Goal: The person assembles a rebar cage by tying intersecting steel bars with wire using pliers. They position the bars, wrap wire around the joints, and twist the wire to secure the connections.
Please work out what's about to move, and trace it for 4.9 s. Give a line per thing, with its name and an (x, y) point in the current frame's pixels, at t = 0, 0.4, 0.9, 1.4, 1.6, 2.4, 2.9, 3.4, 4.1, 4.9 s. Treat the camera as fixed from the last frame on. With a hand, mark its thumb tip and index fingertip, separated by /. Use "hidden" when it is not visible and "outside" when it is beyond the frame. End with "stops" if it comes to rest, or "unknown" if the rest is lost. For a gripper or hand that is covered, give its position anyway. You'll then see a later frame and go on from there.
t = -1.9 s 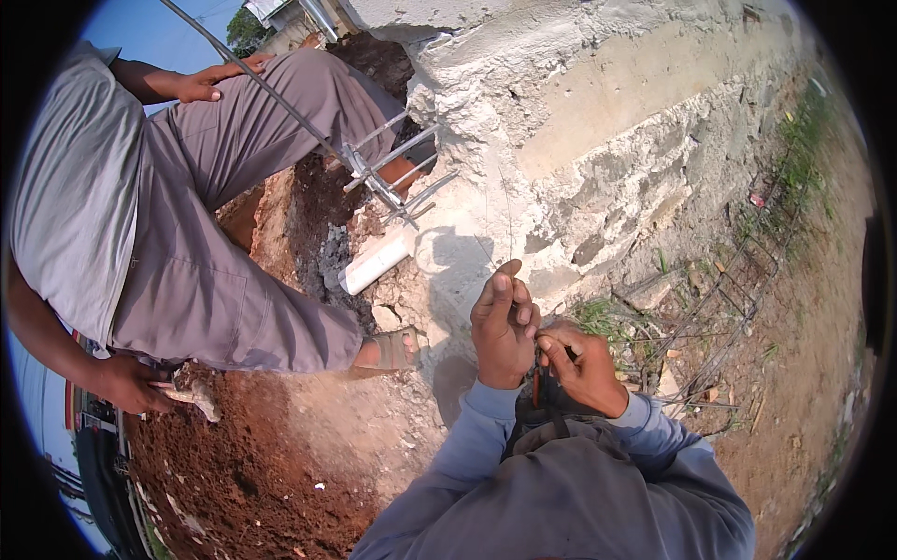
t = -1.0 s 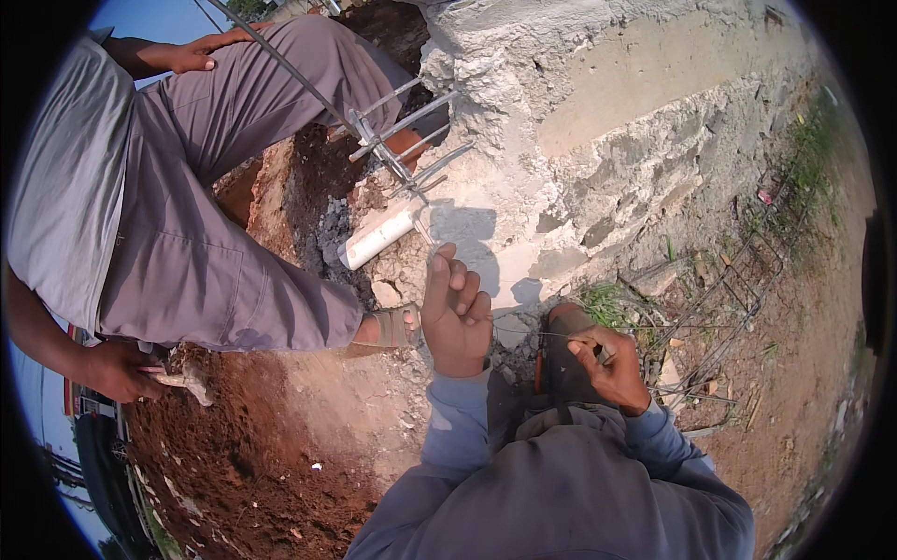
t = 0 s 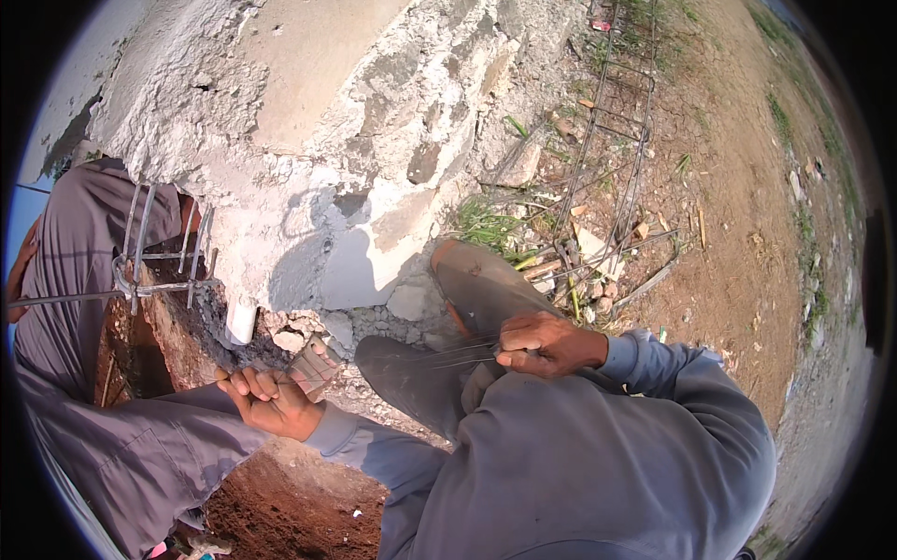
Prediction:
thin steel tie wire: (421, 364) (401, 391) hidden hidden hidden hidden hidden (391, 357) hidden hidden
rusty hooked rebar rod: (617, 248) (617, 248) (617, 248) (621, 261) (649, 255) (691, 175) (722, 156) (202, 10) (72, 157) (67, 182)
left hand: (220, 387)/(219, 373) (204, 397)/(206, 385) (248, 374)/(254, 361) (323, 368)/(330, 360) (338, 367)/(344, 359) (361, 358)/(368, 356) (370, 360)/(377, 355) (383, 356)/(379, 348) stops
right hand: (504, 363)/(517, 357) (508, 382)/(498, 391) (595, 261)/(591, 269) (611, 262)/(614, 269) (641, 252)/(645, 262) (644, 190)/(648, 182) (746, 157)/(743, 130) unknown

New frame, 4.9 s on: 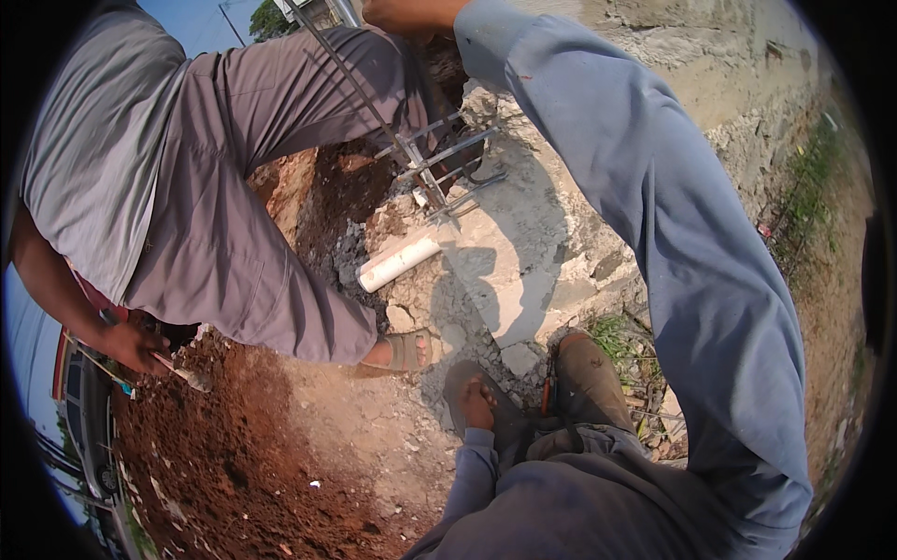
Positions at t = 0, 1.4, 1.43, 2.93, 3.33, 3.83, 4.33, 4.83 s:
thin steel tie wire: hidden hidden hidden (456, 248) (518, 286) (540, 336) (579, 238) (558, 182)
rusty hooked rebar rod: (416, 49) (417, 69) (414, 69) (442, 48) stops
left hand: (474, 380)/(480, 377) (480, 385)/(488, 381) (480, 386)/(488, 382) (448, 310)/(458, 300) (473, 266)/(493, 260) (539, 345)/(523, 351) (500, 216)/(485, 194) (485, 168)/(472, 150)
right hand: (364, 2)/outside (373, 18)/(389, 2) (370, 19)/(386, 2) (453, 169)/(448, 149) (527, 304)/(518, 321) (557, 342)/(545, 340) (609, 260)/(592, 258) (576, 224)/(569, 218)

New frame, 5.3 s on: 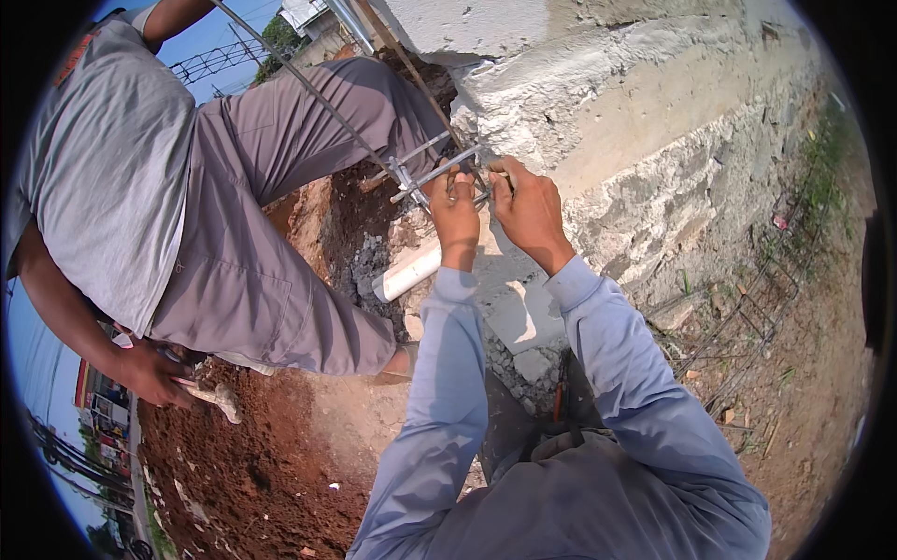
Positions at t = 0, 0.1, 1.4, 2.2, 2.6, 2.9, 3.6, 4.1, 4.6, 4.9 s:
thin steel tie wire: (479, 172) (483, 173) (542, 328) (568, 342) (524, 351) (522, 355) (520, 333) (507, 343) (511, 355) (518, 349)
dark metal pliers: (575, 422) (575, 422) (575, 422) (568, 365) (545, 386) (549, 388) (547, 359) (537, 375) hidden hidden
left hand: (458, 176)/(456, 165) (455, 175)/(452, 162) (482, 264)/(503, 267) (572, 309)/(590, 315) (502, 286)/(519, 285) (500, 291)/(515, 297) (490, 289)/(505, 290) (462, 295)/(478, 296) (457, 300)/(470, 299) (460, 297)/(478, 292)
right hand: (496, 179)/(495, 171) (503, 174)/(500, 168) (599, 343)/(605, 338) (556, 428)/(551, 412) (543, 393)/(540, 373) (547, 389)/(542, 382) (537, 372)/(542, 335) (545, 380)/(550, 374) (546, 378)/(551, 392) (553, 371)/(547, 370)

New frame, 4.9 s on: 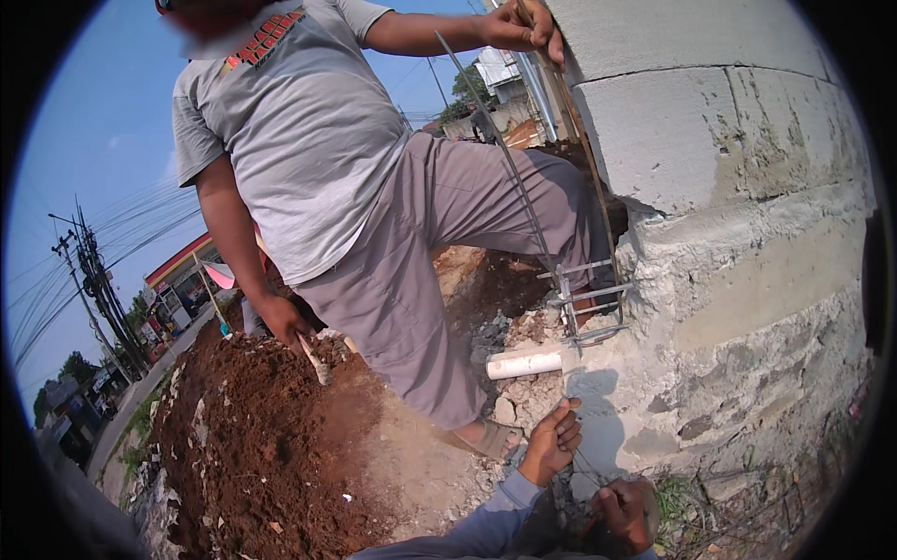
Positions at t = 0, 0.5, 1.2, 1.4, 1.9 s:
thin steel tie wire: (586, 462) (581, 446) (545, 417) (563, 414) (585, 452)
left hand: (563, 400)/(578, 402) (557, 378)/(570, 382) (541, 407)/(551, 415) (558, 402)/(570, 408) (570, 409)/(583, 411)
right hand: (604, 492)/(599, 490) (581, 487)/(581, 475) (642, 425)/(629, 392) (614, 442)/(617, 416) (592, 468)/(589, 471)

